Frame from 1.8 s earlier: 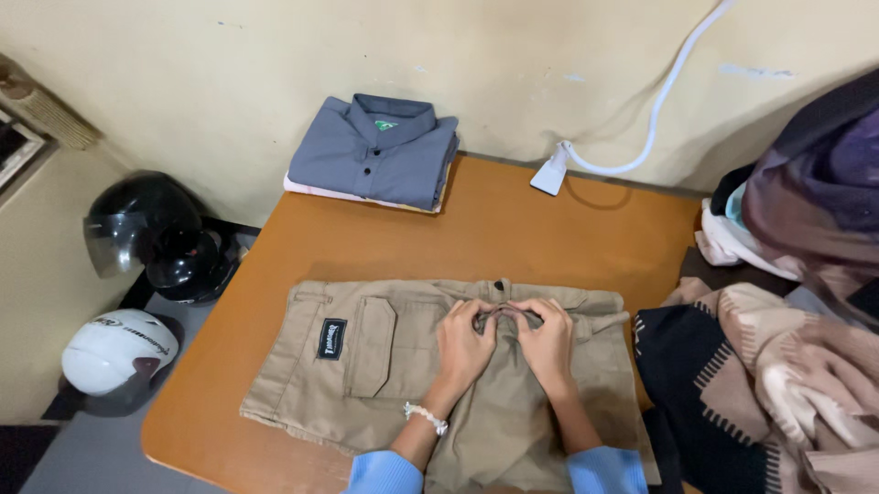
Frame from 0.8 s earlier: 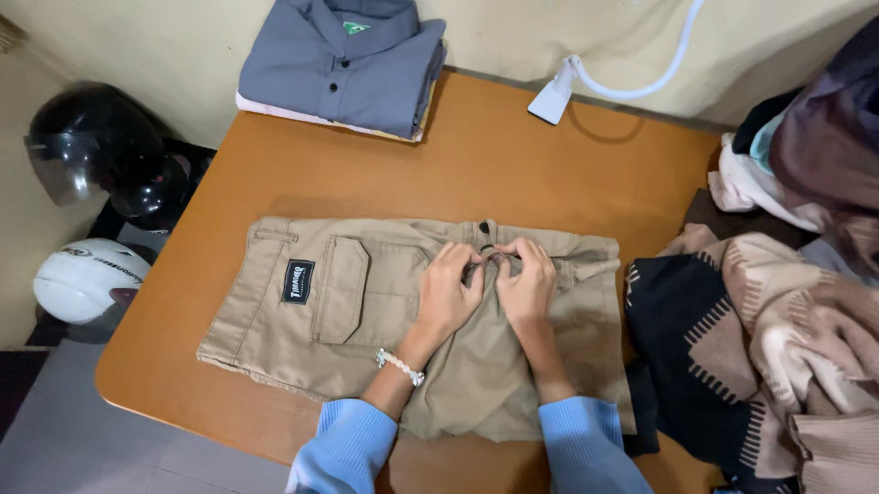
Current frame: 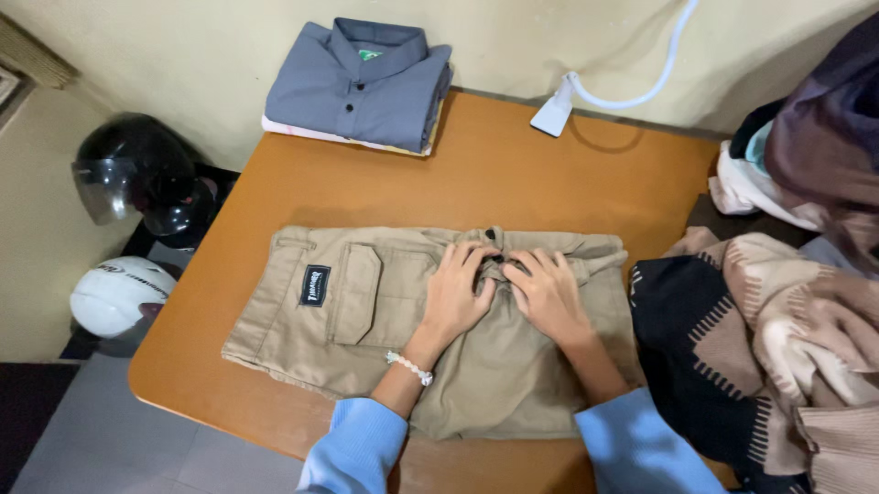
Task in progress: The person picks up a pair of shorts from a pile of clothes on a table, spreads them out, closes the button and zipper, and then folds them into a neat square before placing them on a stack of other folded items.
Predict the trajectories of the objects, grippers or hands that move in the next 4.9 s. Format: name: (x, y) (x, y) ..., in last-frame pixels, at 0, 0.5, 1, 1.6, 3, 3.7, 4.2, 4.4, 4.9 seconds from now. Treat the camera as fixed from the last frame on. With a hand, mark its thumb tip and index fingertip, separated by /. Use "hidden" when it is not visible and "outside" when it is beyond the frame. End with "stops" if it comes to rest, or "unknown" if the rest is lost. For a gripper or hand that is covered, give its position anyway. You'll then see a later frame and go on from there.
khaki cargo shorts: (437, 327) (436, 327) (440, 384) (436, 391) (428, 388) (437, 387) (441, 394) (444, 401) (445, 403)
left hand: (491, 280)/(495, 253) (482, 297)/(486, 283) (473, 403)/(487, 363) (468, 378)/(485, 356) (474, 327)/(466, 333) (504, 368)/(483, 344) (501, 371)/(521, 342) (545, 415)/(550, 368) (588, 392)/(576, 354)
right hand: (512, 284)/(505, 268) (524, 280)/(540, 260) (569, 383)/(583, 338) outside/(592, 465) (601, 403)/(607, 403) (649, 376)/(659, 371) (635, 432)/(669, 404) (635, 419)/(664, 403) (677, 408)/(708, 385)

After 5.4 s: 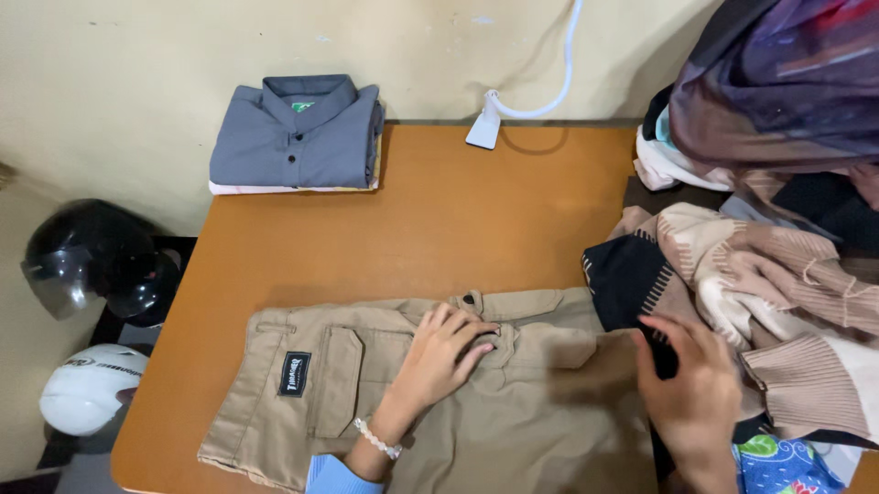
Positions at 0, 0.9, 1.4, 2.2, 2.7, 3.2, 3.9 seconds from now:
left hand: (490, 348)/(492, 328) (471, 336)/(465, 309) (485, 352)/(487, 325) (479, 356)/(468, 336) (479, 366)/(477, 342) (482, 357)/(483, 342) (488, 348)/(468, 328)
right hand: (640, 337)/(652, 317) (507, 344)/(517, 338) (509, 349)/(516, 340) (518, 356)/(506, 341) (513, 356)/(506, 352) (500, 363)/(500, 341) (505, 335)/(507, 334)

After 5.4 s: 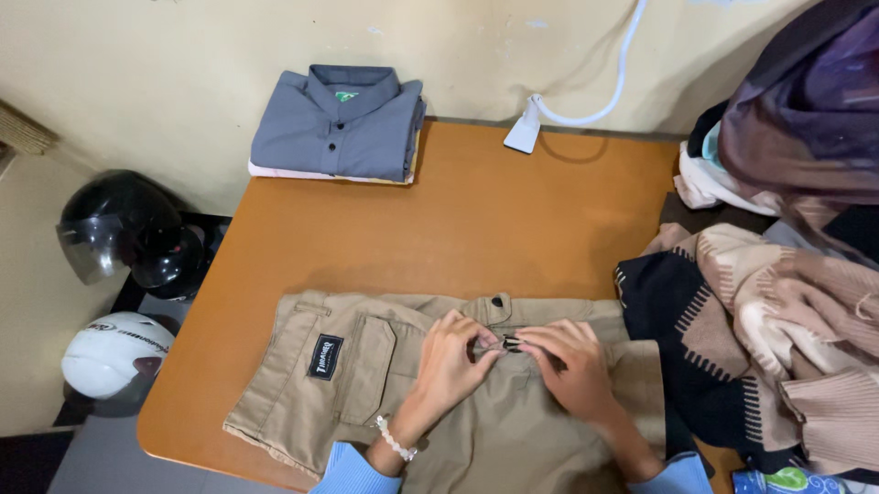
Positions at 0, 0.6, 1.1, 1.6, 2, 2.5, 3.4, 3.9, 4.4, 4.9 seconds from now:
left hand: (499, 355)/(490, 345) (496, 344)/(484, 348) (497, 339)/(487, 338) (501, 349)/(489, 342) (500, 342)/(491, 339) (505, 347)/(503, 332) (488, 326)/(482, 331) (500, 350)/(495, 339) (501, 350)/(497, 344) (488, 327)/(475, 323)
right hand: (527, 349)/(522, 338) (509, 349)/(506, 330) (516, 348)/(517, 337) (508, 353)/(507, 332) (513, 351)/(514, 341) (513, 352)/(516, 338) (526, 342)/(532, 338) (529, 350)/(528, 343) (530, 350)/(534, 347) (578, 346)/(597, 335)

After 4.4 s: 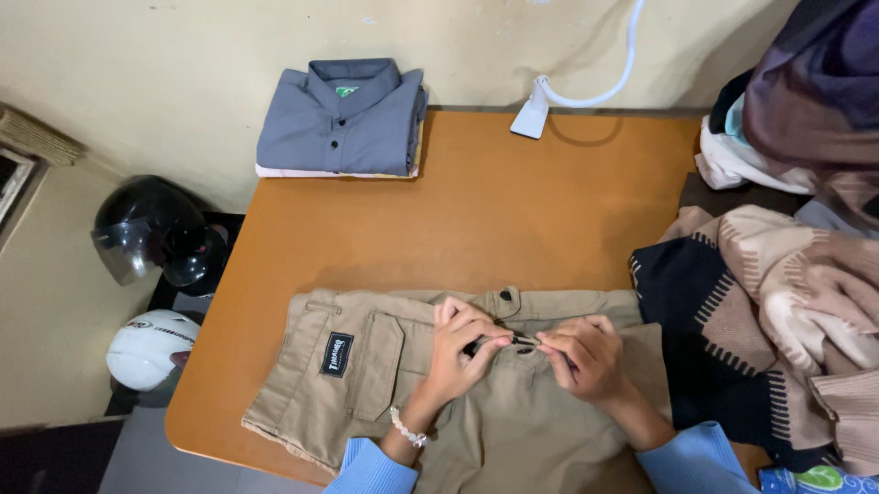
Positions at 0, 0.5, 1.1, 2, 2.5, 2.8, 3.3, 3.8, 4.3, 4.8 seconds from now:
khaki cargo shorts: (464, 394) (466, 396) (464, 378) (472, 383) (458, 382) (456, 388) (462, 386) (453, 317) stops
left hand: (509, 341)/(505, 336) (496, 319)/(481, 315) (476, 306)/(460, 306) (353, 302)/(345, 296) (382, 305)/(365, 277) (536, 351)/(509, 287) (438, 346)/(420, 299) (357, 297)/(335, 263) (463, 400)/(457, 374) (453, 394)/(461, 386)
right hand: (540, 341)/(544, 338) (590, 335)/(610, 323) (631, 320)/(638, 314) (632, 295)/(635, 289) (622, 309)/(636, 285) (530, 334)/(540, 283) (547, 329)/(568, 276) (536, 264)/(548, 219) (514, 386)/(513, 364) (602, 395)/(576, 378)

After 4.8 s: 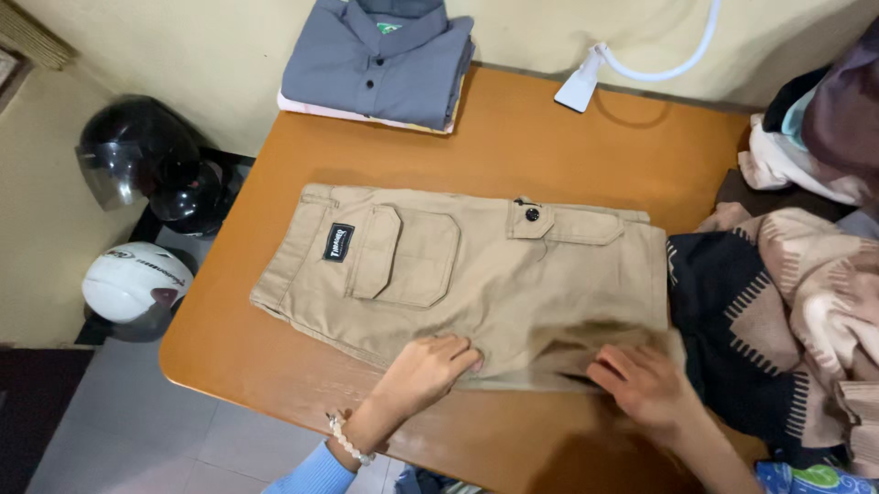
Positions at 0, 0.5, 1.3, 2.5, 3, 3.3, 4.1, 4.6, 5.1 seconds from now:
khaki cargo shorts: (470, 288) (473, 290) (484, 289) (486, 298) (483, 296) (483, 296) (481, 290) (476, 291) (483, 294)
left hand: (466, 368)/(476, 361) (475, 409)/(469, 395) (497, 391)/(546, 349) (566, 408)/(575, 368) (457, 396)/(461, 329) (449, 382)/(456, 323) (470, 359)/(466, 330) (460, 358)/(462, 339) (430, 373)/(444, 353)
right hand: (616, 386)/(593, 367) (634, 390)/(636, 350) (650, 398)/(643, 385) (550, 351)/(562, 304) (590, 344)/(597, 302) (606, 345)/(609, 318) (510, 353)/(492, 330) (489, 363)/(482, 334) (536, 387)/(495, 367)

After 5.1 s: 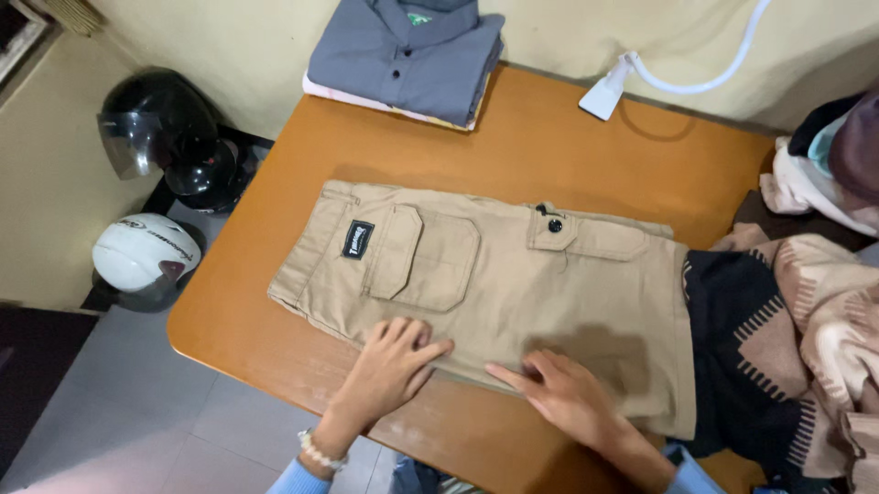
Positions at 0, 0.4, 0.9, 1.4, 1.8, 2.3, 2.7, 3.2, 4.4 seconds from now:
khaki cargo shorts: (489, 295) (491, 298) (483, 293) (489, 300) (514, 304) (560, 322) (562, 318) (539, 301) (543, 304)
left hand: (430, 368)/(445, 350) (390, 364)/(406, 322) (300, 293)/(269, 276) (309, 288)/(282, 292) (337, 262)/(322, 259) (547, 432)/(552, 371) (478, 321)/(488, 279) (483, 347)/(461, 300) (440, 357)/(426, 354)
right hand: (533, 393)/(495, 369) (582, 400)/(531, 382) (516, 408)/(508, 380) (448, 412)/(442, 352) (452, 425)/(460, 365) (456, 440)/(463, 392) (486, 419)/(508, 391) (545, 341)/(549, 311) (626, 365)/(659, 344)

